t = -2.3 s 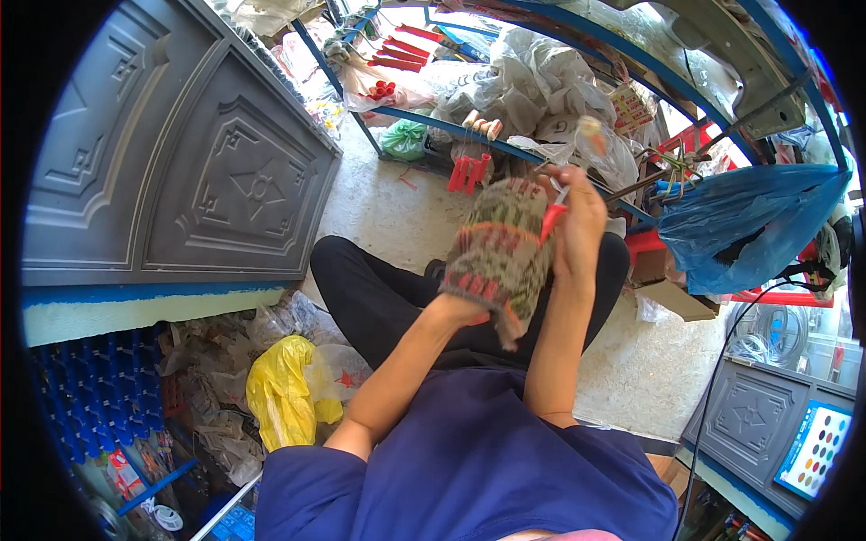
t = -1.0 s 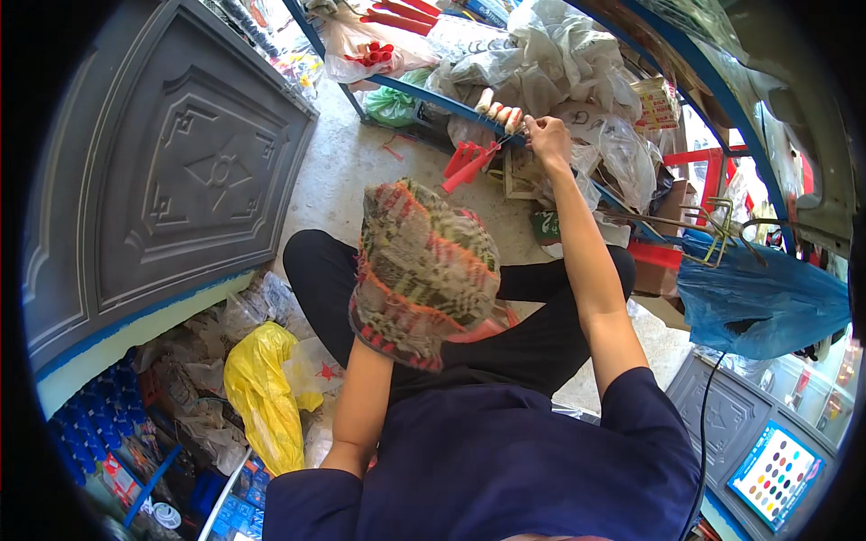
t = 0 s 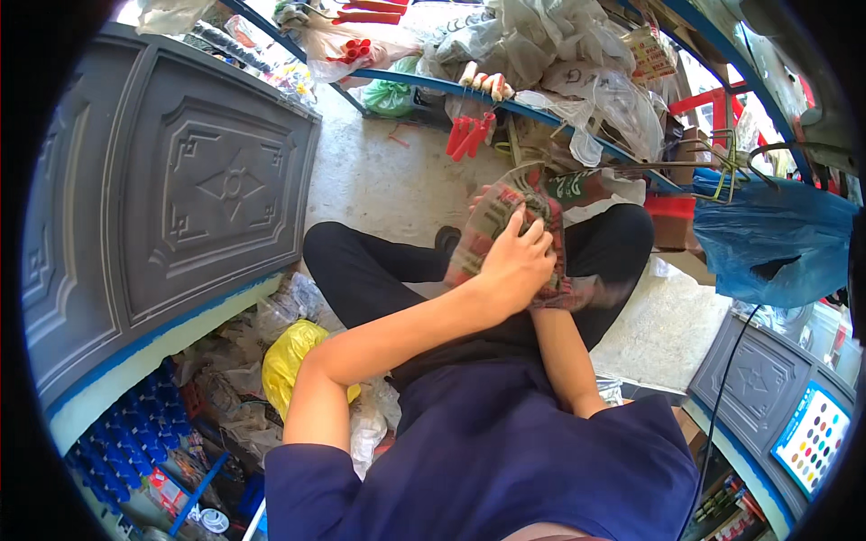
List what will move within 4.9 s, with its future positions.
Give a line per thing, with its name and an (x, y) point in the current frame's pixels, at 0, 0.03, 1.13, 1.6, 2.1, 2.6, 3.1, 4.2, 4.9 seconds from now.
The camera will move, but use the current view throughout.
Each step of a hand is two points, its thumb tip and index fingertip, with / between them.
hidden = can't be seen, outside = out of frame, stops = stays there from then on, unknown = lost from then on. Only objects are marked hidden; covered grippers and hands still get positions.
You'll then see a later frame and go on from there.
green and red patterned cloth: (521, 230) (527, 236) (513, 213) (517, 208) (507, 220) (551, 220) (535, 241) (553, 252) (560, 279)
red-handled mini paint roller: hidden hidden hidden (313, 50) (409, 158) (505, 235) (506, 238) (490, 264) (509, 242)
left hand: (533, 271)/(545, 249) (536, 267)/(547, 244) (367, 37)/(343, 37) (297, 47)/(292, 65) (380, 215)/(400, 224) (449, 292)/(472, 315) (483, 254)/(494, 286) (498, 253)/(478, 226) (507, 218)/(499, 231)
right hand: (506, 231)/(521, 228) (506, 224)/(521, 221) (493, 192)/(484, 175) (517, 192)/(503, 173) (497, 200)/(482, 172) (520, 183)/(521, 139) (501, 231)/(521, 191) (509, 241)/(535, 202) (553, 261)/(557, 215)

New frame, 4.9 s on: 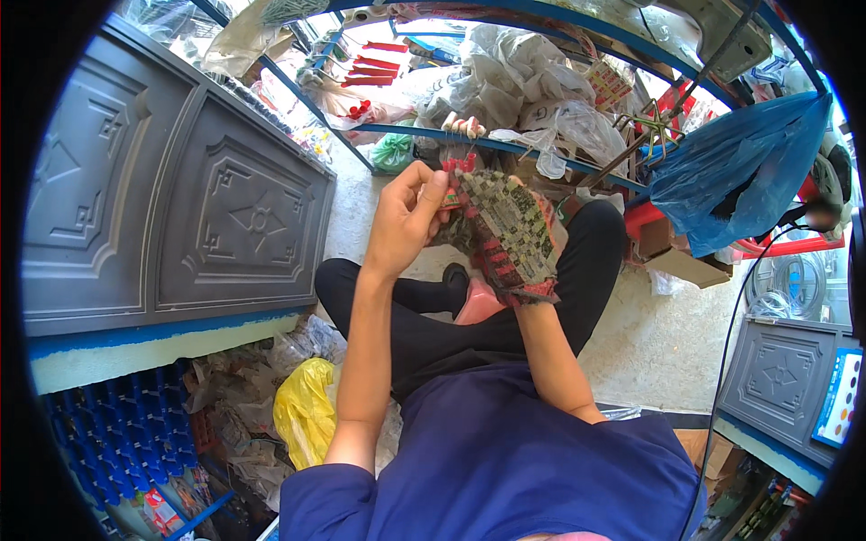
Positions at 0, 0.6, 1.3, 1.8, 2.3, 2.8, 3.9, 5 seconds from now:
green and red patterned cloth: (505, 233) (481, 240) (502, 242) (530, 232) (530, 226) (546, 225) (524, 231) (504, 229)
red-handled mini paint roller: (453, 203) (443, 202) (484, 229) (501, 206) (477, 204) (439, 181) (487, 215) (437, 188)
left hand: (443, 178)/(445, 196) (440, 150)/(425, 154) (488, 137)/(496, 151) (408, 210)/(422, 214) (450, 211)/(475, 239) (439, 219)/(440, 216) (470, 233)/(484, 258) (425, 221)/(442, 211)
right hand: (491, 213)/(493, 184) (459, 253)/(472, 223) (486, 235)/(494, 202) (515, 219)/(517, 188) (506, 222)/(512, 190) (513, 234)/(534, 201) (486, 230)/(495, 200) (503, 234)/(505, 203)

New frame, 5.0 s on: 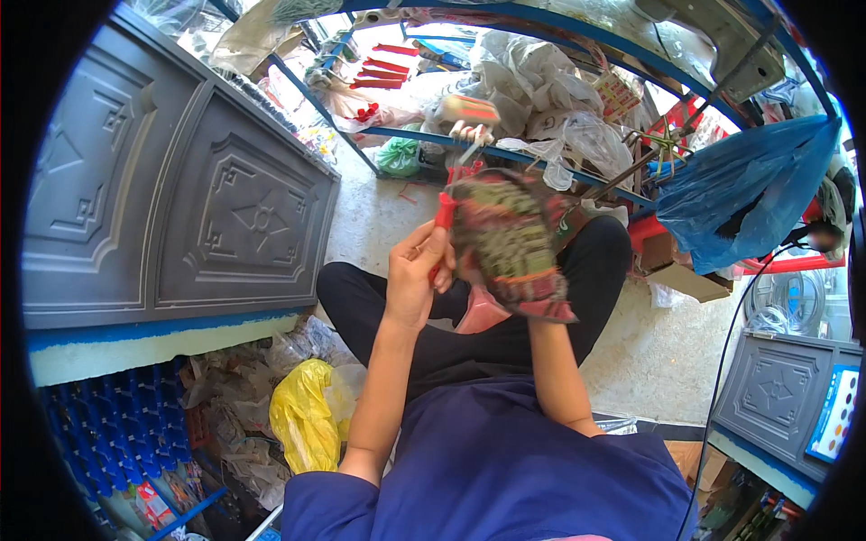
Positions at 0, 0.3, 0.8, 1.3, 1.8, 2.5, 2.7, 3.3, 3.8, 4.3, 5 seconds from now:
green and red patterned cloth: (511, 241) (522, 241) (517, 232) (517, 238) (579, 203) (540, 227) (546, 218) (538, 229) (543, 239) (557, 227) (515, 221)
red-handled mini paint roller: (448, 197) (443, 211) (441, 201) (413, 208) (465, 230) (498, 255) (499, 259) (488, 262) (443, 217) (386, 198) (474, 283)
left hand: (435, 230)/(451, 220) (434, 238)/(451, 238) (331, 239)/(393, 200) (407, 187)/(434, 206) (487, 225)/(479, 239) (490, 259)/(494, 263) (487, 270)/(487, 263) (481, 268)/(483, 261) (432, 228)/(441, 218) (386, 202)/(394, 203) (486, 270)/(484, 278)
right hand: (510, 246)/(514, 215) (515, 242)/(522, 211) (502, 226)/(509, 193) (486, 206)/(489, 177) (545, 211)/(559, 179) (520, 203)/(548, 174) (548, 182)/(564, 161) (513, 242)/(539, 220) (504, 257)/(513, 222) (530, 243)/(530, 216) (488, 239)/(499, 212)

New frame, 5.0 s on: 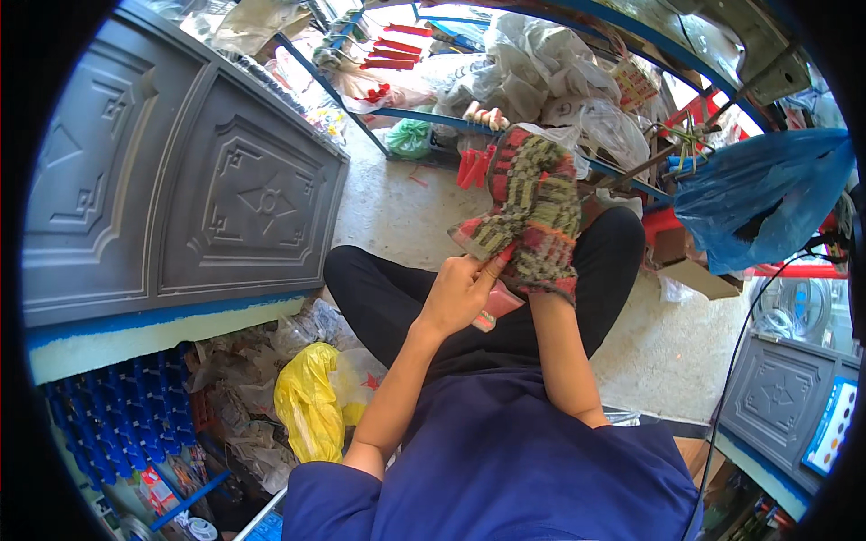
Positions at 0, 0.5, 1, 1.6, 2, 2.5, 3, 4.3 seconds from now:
green and red patterned cloth: (530, 210) (540, 218) (547, 220) (519, 220) (525, 225) (523, 224) (528, 219) (555, 198)
red-handled mini paint roller: (487, 273) (491, 256) (513, 247) (449, 151) (460, 140) stops
red-handled mini paint roller: hidden hidden hidden hidden hidden hidden (353, 92) (491, 250)
left hand: (501, 261)/(498, 268) (495, 268)/(492, 253) (489, 305)/(490, 289) (450, 116)/(436, 119) (459, 111)/(450, 108) (414, 91)/(404, 91) (359, 87)/(351, 92) (472, 269)/(483, 285)
right hand: (502, 228)/(514, 200) (520, 223)/(536, 193) (501, 224)/(512, 195) (508, 231)/(506, 205) (508, 236)/(503, 214) (512, 241)/(507, 221) (515, 231)/(512, 213) (514, 214)/(534, 180)

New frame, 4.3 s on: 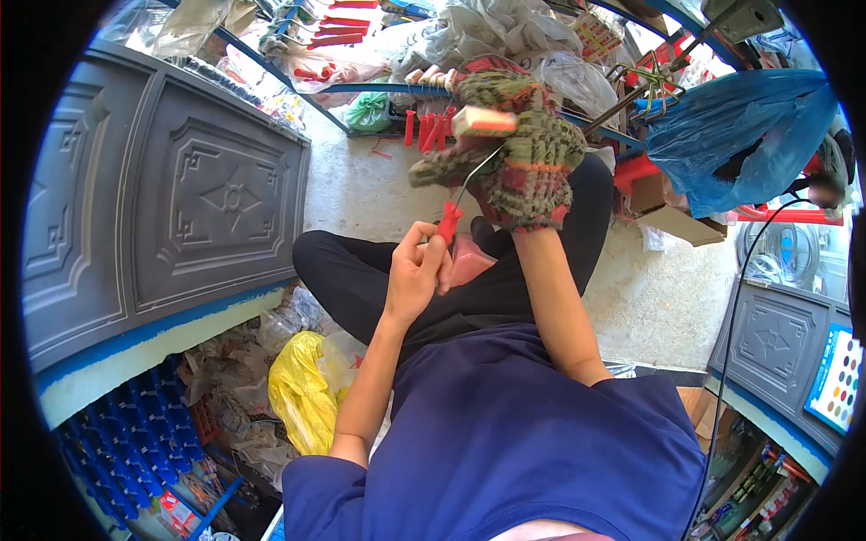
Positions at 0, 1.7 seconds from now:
green and red patterned cloth: (517, 149) (496, 187)
red-handled mini paint roller: (452, 210) (440, 192)
left hand: (435, 231)/(449, 248) (412, 202)/(430, 240)
right hand: (476, 171)/(492, 133) (492, 219)/(488, 183)

